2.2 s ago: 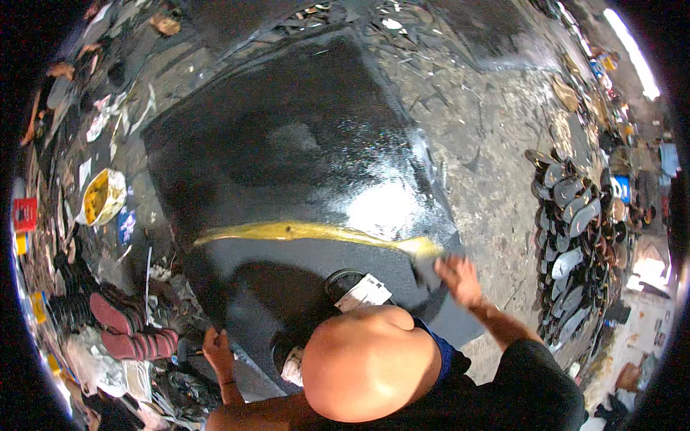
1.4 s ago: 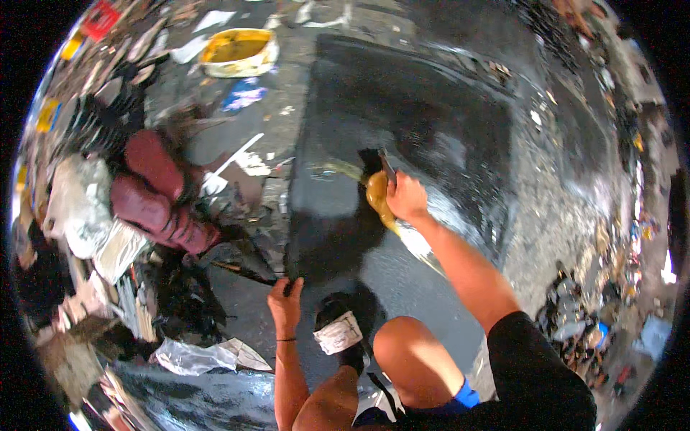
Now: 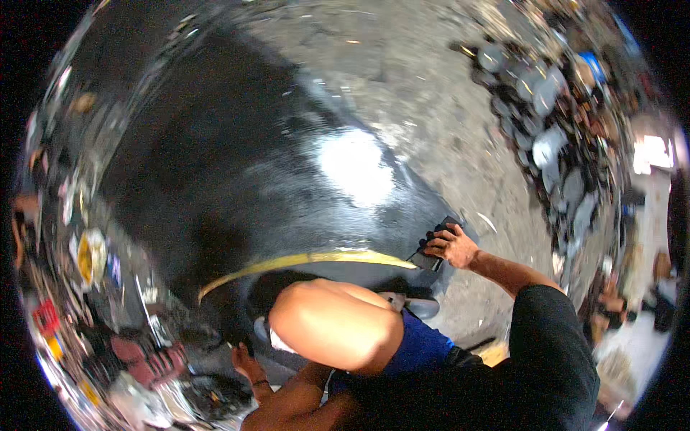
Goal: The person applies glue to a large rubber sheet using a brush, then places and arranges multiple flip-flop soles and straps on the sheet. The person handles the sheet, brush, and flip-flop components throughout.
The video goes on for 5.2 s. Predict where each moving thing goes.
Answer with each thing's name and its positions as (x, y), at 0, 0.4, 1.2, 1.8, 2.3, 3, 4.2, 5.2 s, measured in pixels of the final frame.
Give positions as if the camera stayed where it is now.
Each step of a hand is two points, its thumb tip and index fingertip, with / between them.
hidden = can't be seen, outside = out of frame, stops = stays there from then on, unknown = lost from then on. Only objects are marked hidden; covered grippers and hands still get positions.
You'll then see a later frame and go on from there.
flat dark glue scraper: (429, 254) (459, 261) (457, 257) (382, 186) (372, 186) (348, 117) (284, 229) (348, 246)
left hand: (241, 345)/(239, 343) (231, 336)/(228, 333) (232, 340)/(228, 337) (236, 351)/(232, 349) (242, 346)/(244, 350) (243, 344)/(244, 348) (251, 333)/(248, 335) (301, 357)/(295, 359)
right hand: (444, 253)/(427, 250) (473, 273)/(466, 257) (461, 258)/(467, 253) (394, 168)/(399, 162) (387, 178)/(372, 177) (346, 125)/(352, 120) (290, 254)/(291, 233) (363, 227)/(345, 242)

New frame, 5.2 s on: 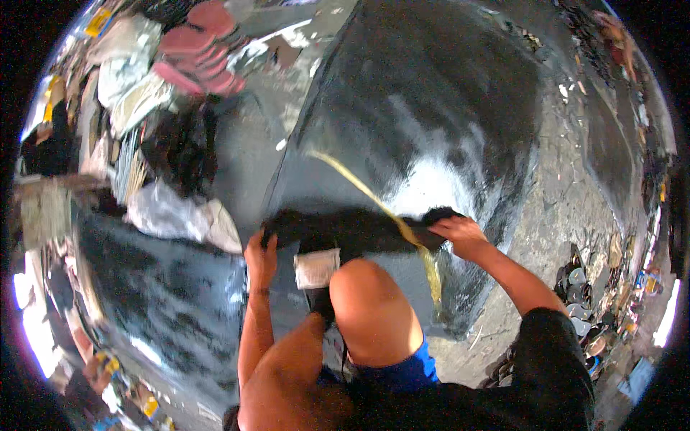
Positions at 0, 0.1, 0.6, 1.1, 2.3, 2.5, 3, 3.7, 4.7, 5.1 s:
flat dark glue scraper: (429, 235) (446, 263) (536, 261) (442, 336) (479, 166) (443, 118) (317, 161) (474, 249) (305, 175) (449, 243)
left hand: (276, 237)/(266, 230) (275, 235)/(264, 227) (278, 251)/(268, 231) (267, 287)/(273, 283) (341, 253)/(336, 248) (336, 253)/(334, 246) (341, 254)/(339, 246) (331, 253)/(330, 245) (346, 300)/(350, 292) (322, 314)/(326, 308)
right hand: (453, 240)/(432, 231) (467, 267)/(448, 257) (536, 268)/(534, 260) (438, 339)/(431, 340) (479, 178)/(485, 179) (440, 131)/(445, 132) (350, 157)/(324, 156) (493, 257)/(480, 245) (332, 176)/(317, 172) (461, 249)/(450, 236)

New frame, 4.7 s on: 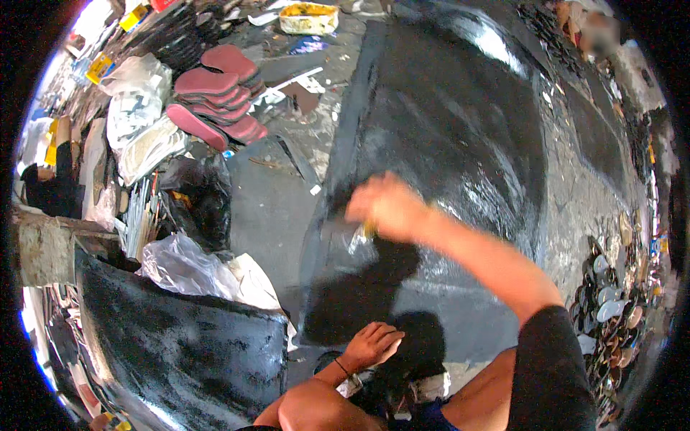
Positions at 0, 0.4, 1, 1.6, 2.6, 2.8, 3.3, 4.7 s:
large black rubber sheet: (447, 151) (447, 151) (447, 151) (447, 151) (447, 151) (447, 151) (447, 151) (493, 149)
flat dark glue scraper: (345, 219) (488, 266) (317, 322) (455, 280) (496, 262) (441, 247) (398, 305) (523, 352)
left hand: (397, 343)/(403, 334) (374, 363)/(379, 356) (385, 365)/(387, 360) (374, 358)/(377, 352) (372, 357)/(375, 351) (373, 357)/(376, 350) (319, 305)/(315, 296) (373, 6)/(384, 8)
right hand: (373, 216)/(356, 214) (498, 268)/(485, 259) (348, 305)/(336, 300) (462, 268)/(448, 270) (497, 268)/(500, 267) (435, 255)/(438, 252) (408, 292)/(395, 288) (494, 363)/(509, 345)

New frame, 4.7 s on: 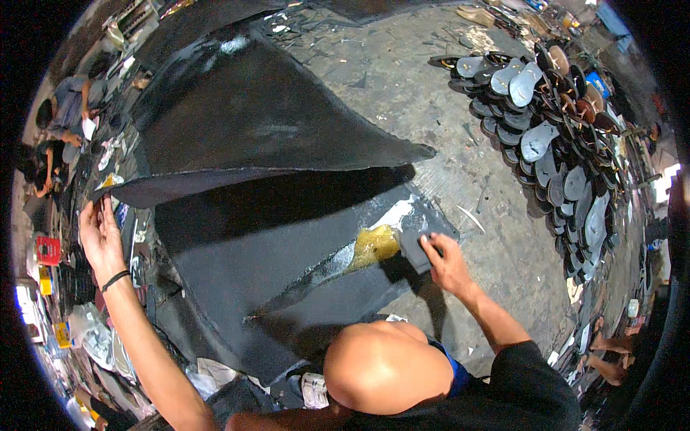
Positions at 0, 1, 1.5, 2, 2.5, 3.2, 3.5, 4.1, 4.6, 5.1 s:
large black rubber sheet: (264, 124) (218, 154) (161, 53) hidden hidden hidden hidden outside outside hidden
flat dark glue scraper: (417, 248) (456, 282) hidden hidden hidden hidden hidden hidden hidden hidden
left hand: (89, 207)/(93, 200) (40, 258)/(43, 262) unknown
right hand: (436, 266)/(422, 244) (463, 135)/(459, 140) unknown

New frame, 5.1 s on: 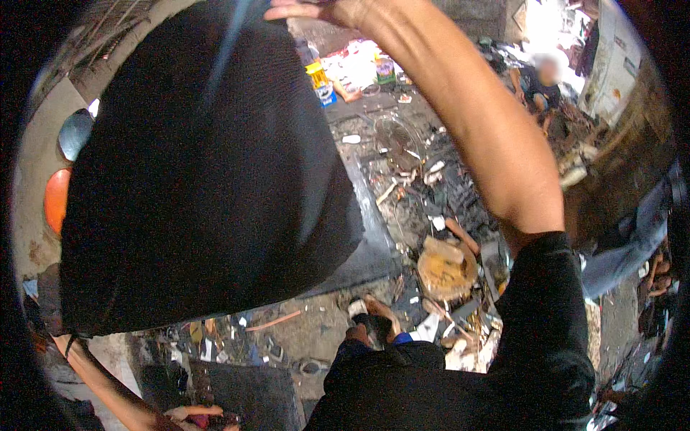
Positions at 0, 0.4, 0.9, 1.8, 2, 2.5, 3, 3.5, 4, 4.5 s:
large black rubber sheet: (210, 183) (270, 145) (309, 116) (464, 130) (473, 157) (462, 190) (467, 184) (467, 184) (467, 184) hidden
left hand: (53, 303)/(57, 294) (105, 160)/(110, 159) (213, 54)/(221, 53) (419, 71)/(418, 71) (454, 113)/(451, 114) (466, 181)/(466, 185) (380, 140)/(375, 141) (394, 132)/(391, 132) (448, 194)/(450, 194) (453, 243)/(451, 240)
right hand: outside (291, 3)/(292, 2) (347, 2)/(346, 4) (474, 49)/(477, 53) (506, 90)/(509, 93) (535, 183)/(538, 186) (460, 167)/(466, 166) (355, 228)/(353, 235) (329, 224)/(329, 222) (376, 409)/(373, 417)

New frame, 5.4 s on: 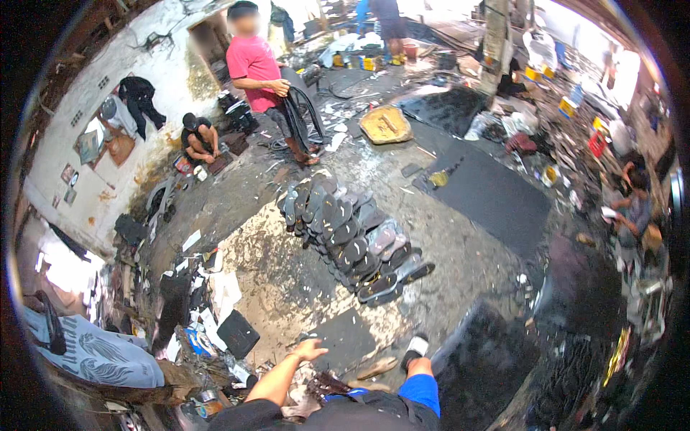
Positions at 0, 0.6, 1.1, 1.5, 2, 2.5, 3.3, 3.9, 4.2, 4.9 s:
flat dark glue scraper: (411, 169) (411, 169) (411, 169) (411, 171) (433, 156) (430, 169) (485, 179) (511, 186) (493, 174) (462, 151)
left hand: (330, 346)/(321, 333) (413, 190)/(410, 196) (425, 195)/(418, 197) (407, 177)/(399, 172) (426, 162)/(427, 159) (462, 201)/(459, 197) (445, 218)/(440, 218) (401, 214)/(388, 223) (406, 217)/(388, 221) (412, 217)/(392, 222)
right hand: (434, 402)/(431, 406) (535, 242)/(535, 242) (515, 203)/(524, 198) (501, 200)/(502, 181) (469, 168)/(466, 171) (437, 168)/(433, 167) (488, 178)/(485, 179) (513, 186)/(516, 186) (495, 171)/(498, 173) (463, 146)/(464, 147)

